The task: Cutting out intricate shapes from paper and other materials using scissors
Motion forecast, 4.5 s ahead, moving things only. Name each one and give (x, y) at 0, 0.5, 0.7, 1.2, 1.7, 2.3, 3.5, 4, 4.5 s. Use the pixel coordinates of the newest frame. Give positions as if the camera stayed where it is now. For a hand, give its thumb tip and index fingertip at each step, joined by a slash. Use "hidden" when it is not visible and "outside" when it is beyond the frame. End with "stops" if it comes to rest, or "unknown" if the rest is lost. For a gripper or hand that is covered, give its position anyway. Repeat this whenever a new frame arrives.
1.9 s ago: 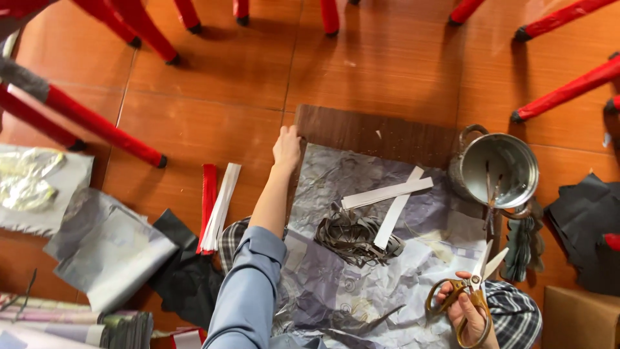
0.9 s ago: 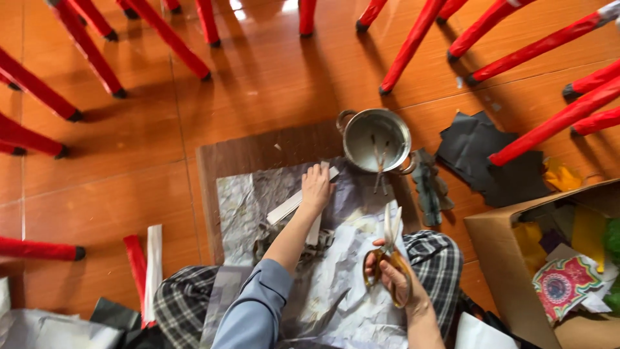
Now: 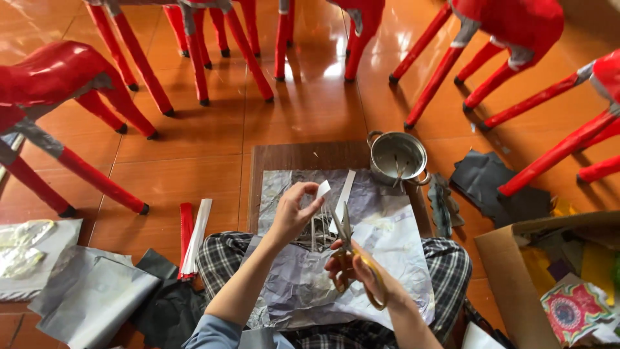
gold-handled scissors: (348, 250) (322, 265) (320, 266) (319, 257) (324, 260) (326, 257) (311, 272) stops
folded white paper strip: (318, 206) (295, 223) (291, 221) (289, 232) (284, 250) (282, 251) (263, 199) (269, 205) (271, 209)
left hand: (323, 200)/(321, 191) (300, 213)/(298, 204) (294, 213)/(290, 204) (303, 231)/(296, 200) (309, 240)/(303, 246) (304, 234)/(298, 247) (265, 198)/(275, 192) (266, 201)/(279, 199) (262, 198)/(279, 202)
right hand: (357, 258)/(330, 250) (326, 271)/(307, 262) (322, 273)/(305, 262) (322, 263)/(301, 258) (342, 259)/(304, 261) (340, 251)/(312, 256) (304, 287)/(301, 266) (295, 275)/(299, 268) (295, 276)/(301, 271)

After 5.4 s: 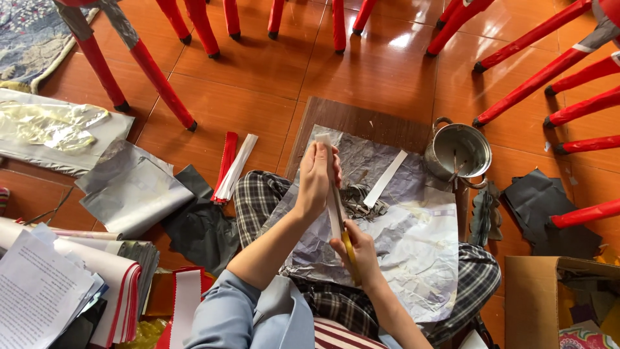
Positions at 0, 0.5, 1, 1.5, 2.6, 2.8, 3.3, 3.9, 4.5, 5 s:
gold-handled scissors: (345, 235) (350, 226) (353, 225) (360, 219) (344, 225) (339, 223) (343, 221) (347, 221) (353, 222) (359, 224)
folded white paper strip: (330, 189) (341, 203) (348, 213) (353, 211) (323, 120) (328, 149) (336, 153) (350, 162) (348, 171) (359, 179)
left hand: (321, 143)/(338, 152) (339, 154)/(341, 162) (355, 168)/(349, 174) (357, 166)/(354, 174) (325, 130)/(336, 142) (321, 135)/(339, 147) (328, 141)/(345, 158) (338, 143)/(353, 165) (349, 147)/(352, 157) (363, 157)/(364, 162)
right hand: (329, 237)/(335, 224) (335, 230)/(337, 221) (341, 222)/(341, 214) (350, 218)/(351, 217) (339, 238)/(331, 214) (329, 235)/(330, 212) (328, 228)/(335, 217) (333, 223)/(339, 217) (342, 219)/(344, 219) (348, 216)/(350, 223)

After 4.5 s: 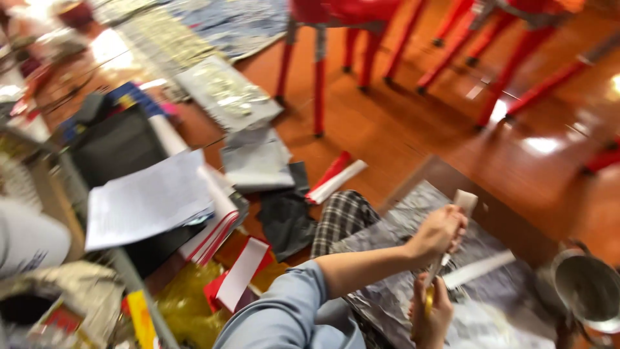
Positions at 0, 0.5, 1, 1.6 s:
gold-handled scissors: (429, 289) (437, 293) (447, 290) (438, 290)
folded white paper strip: (451, 238) (458, 251) (465, 264) (454, 264)
left hand: (463, 216)/(462, 226) (474, 233)/(471, 238) (473, 247)/(470, 248) (468, 235)/(468, 235)
right hand: (420, 279)/(419, 281) (430, 279)/(426, 287) (441, 285)/(434, 278) (428, 282)/(425, 283)

